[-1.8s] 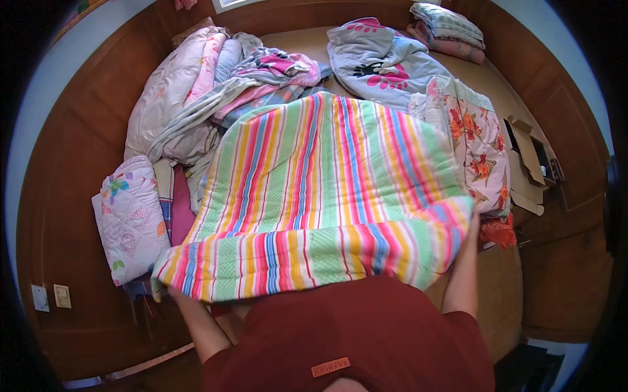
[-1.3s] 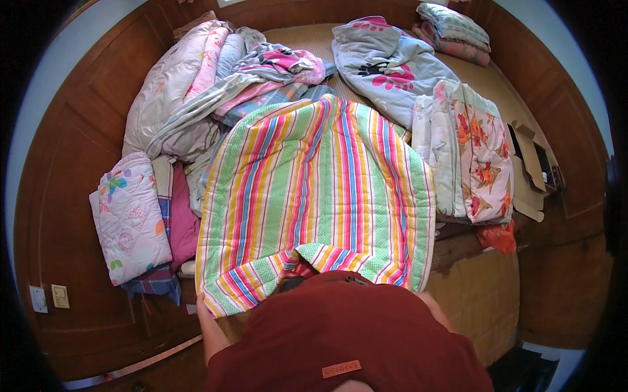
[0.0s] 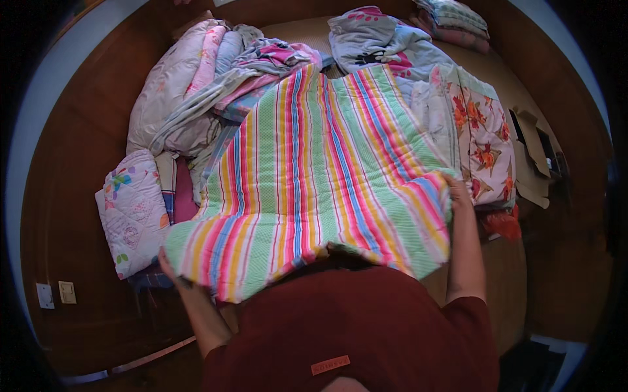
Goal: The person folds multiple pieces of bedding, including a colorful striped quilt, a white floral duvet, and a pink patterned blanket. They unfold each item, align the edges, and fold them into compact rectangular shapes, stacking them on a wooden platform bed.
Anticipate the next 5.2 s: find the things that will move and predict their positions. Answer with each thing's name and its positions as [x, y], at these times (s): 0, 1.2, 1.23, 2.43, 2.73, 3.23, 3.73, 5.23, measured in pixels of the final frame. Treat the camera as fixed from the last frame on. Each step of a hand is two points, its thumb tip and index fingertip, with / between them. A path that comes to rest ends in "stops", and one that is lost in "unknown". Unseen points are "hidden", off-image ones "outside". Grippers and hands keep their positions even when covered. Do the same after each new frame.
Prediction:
striped quilt with red floral side: [314, 181] [296, 169] [295, 170] [299, 161] [308, 159] [336, 150] [337, 158] [297, 148]
left hand: [163, 246]/[176, 233] [291, 228]/[287, 211] [292, 230]/[287, 213] [300, 227]/[305, 225] [212, 185]/[215, 186] [319, 185]/[320, 183] [312, 153]/[314, 161] [314, 232]/[305, 207]
right hand: [441, 173]/[436, 173] [291, 210]/[291, 204] [293, 211]/[292, 204] [342, 235]/[340, 231] [363, 242]/[361, 240] [363, 240]/[364, 242] [359, 245]/[359, 247] [347, 217]/[344, 218]

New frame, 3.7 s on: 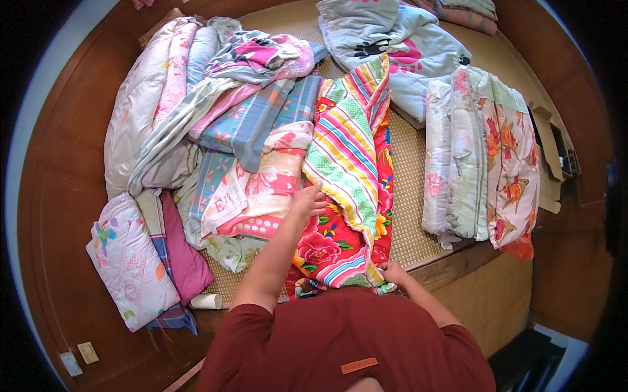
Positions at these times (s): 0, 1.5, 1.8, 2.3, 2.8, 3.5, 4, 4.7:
striped quilt with red floral side: [348, 181] [301, 188] [307, 200] [303, 225] [303, 230] [324, 251] [320, 253] [286, 290]
left hand: [319, 183]/[322, 188] [328, 284]/[317, 260] [332, 283]/[324, 262] [221, 340]/[218, 337] [241, 335]/[241, 334] [241, 341]/[253, 328] [246, 349]/[251, 340] [250, 361]/[249, 351]
right hand: [375, 272]/[374, 273] [363, 258]/[359, 256] [360, 263]/[352, 259] [430, 232]/[415, 230] [432, 243]/[419, 242] [443, 300]/[443, 293] [447, 271]/[443, 264] [355, 262]/[350, 255]

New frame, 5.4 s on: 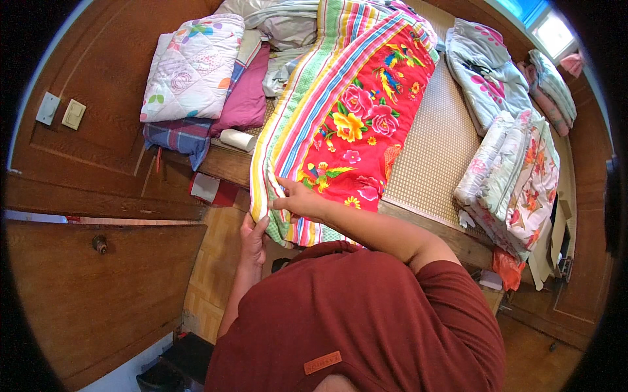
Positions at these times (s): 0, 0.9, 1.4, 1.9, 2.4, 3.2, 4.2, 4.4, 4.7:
striped quilt with red floral side: [343, 127] [332, 128] [343, 105] [492, 185] [476, 215] [456, 214] [440, 200] stops
left hand: [267, 217]/[263, 204] [277, 200]/[273, 188] [276, 191]/[278, 182] [336, 153]/[339, 151] [387, 163]/[385, 163] [423, 177]/[416, 179] [367, 160]/[366, 162] [388, 146]/[387, 147] [391, 150]/[393, 145]
right hand: [270, 205]/[273, 180] [289, 208]/[287, 176] [383, 163]/[383, 148] [555, 333]/[569, 313] [548, 353]/[547, 344] [512, 377]/[521, 371] [524, 363]/[527, 355] [522, 362]/[525, 354] [516, 361]/[520, 354]

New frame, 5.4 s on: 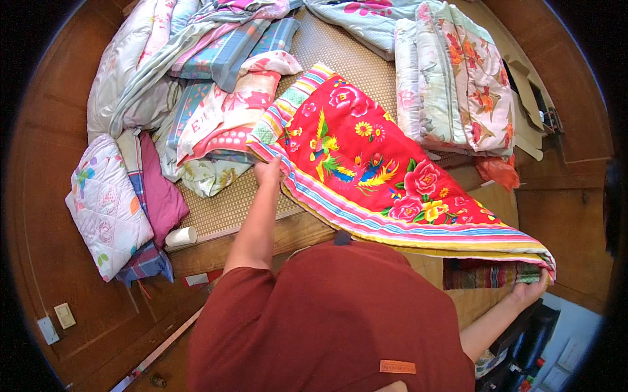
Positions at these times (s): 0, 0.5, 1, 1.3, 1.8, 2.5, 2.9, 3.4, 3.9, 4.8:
striped quilt with red floral side: [383, 176] [368, 142] [265, 146] [248, 149] [298, 130] [327, 183] [336, 257] [323, 255] [279, 170] [267, 157]
left hand: [280, 157]/[275, 159] [146, 7]/[152, 5] [225, 177]/[213, 162] [349, 242]/[348, 192] [287, 178]/[282, 157] [223, 322]/[232, 302] [292, 360]/[291, 341] [261, 317]/[247, 306] [213, 222]/[194, 223] [251, 242]/[247, 238]
right hand: [544, 267]/[545, 257] [558, 253]/[562, 239] [424, 230]/[424, 217] [380, 231]/[367, 221] [404, 189]/[400, 184] [423, 140]/[398, 140] [453, 206]/[429, 199] [429, 198]/[411, 205] [324, 107]/[320, 108] [294, 78]/[290, 76]

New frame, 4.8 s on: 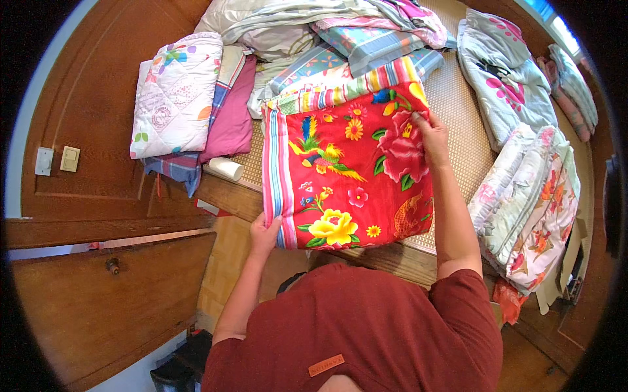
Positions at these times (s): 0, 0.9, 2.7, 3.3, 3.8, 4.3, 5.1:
striped quilt with red floral side: [348, 162] [342, 176] [352, 163] [384, 215] [394, 207] [356, 201] [347, 200]
left hand: [280, 217]/[279, 210] [282, 239]/[283, 237] [286, 183]/[276, 170] [316, 216]/[311, 208] [320, 203]/[319, 190] [276, 203]/[262, 200] [298, 213]/[304, 206]
right hand: [416, 116]/[414, 111] [417, 218]/[419, 212] [415, 171]/[420, 169] [439, 246]/[435, 245] [458, 231]/[455, 223] [410, 228]/[408, 223] [408, 227]/[406, 207]

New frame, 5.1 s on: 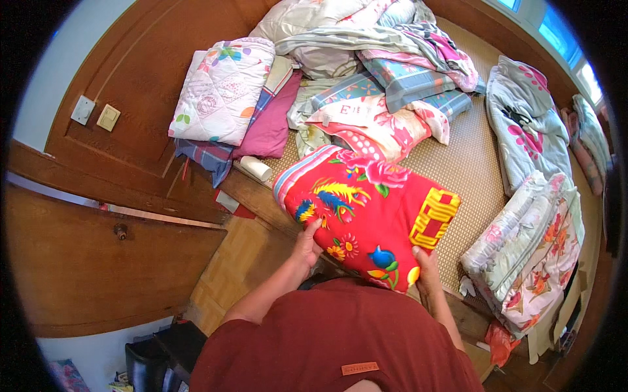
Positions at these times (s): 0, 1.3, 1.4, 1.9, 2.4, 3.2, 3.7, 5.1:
striped quilt with red floral side: [365, 216] [362, 195] [361, 195] [358, 203] [362, 206] [303, 185] [306, 190] [300, 170]
pale pink duvet with orange flowers: [545, 255] [545, 255] [545, 255] [545, 255] [545, 255] [545, 255] [545, 255] [409, 213]
left hand: [318, 220]/[324, 216] [304, 220]/[302, 212] [307, 217]/[306, 207] [330, 242]/[340, 211] [301, 228]/[296, 208] [263, 221]/[256, 207] [321, 236]/[323, 224] [323, 212]/[321, 200]
right hand: [416, 249]/[417, 232] [372, 231]/[370, 227] [402, 221]/[396, 221] [357, 250]/[355, 251] [386, 242]/[376, 243] [331, 228]/[345, 215] [471, 268]/[482, 266] [424, 268]/[424, 257]

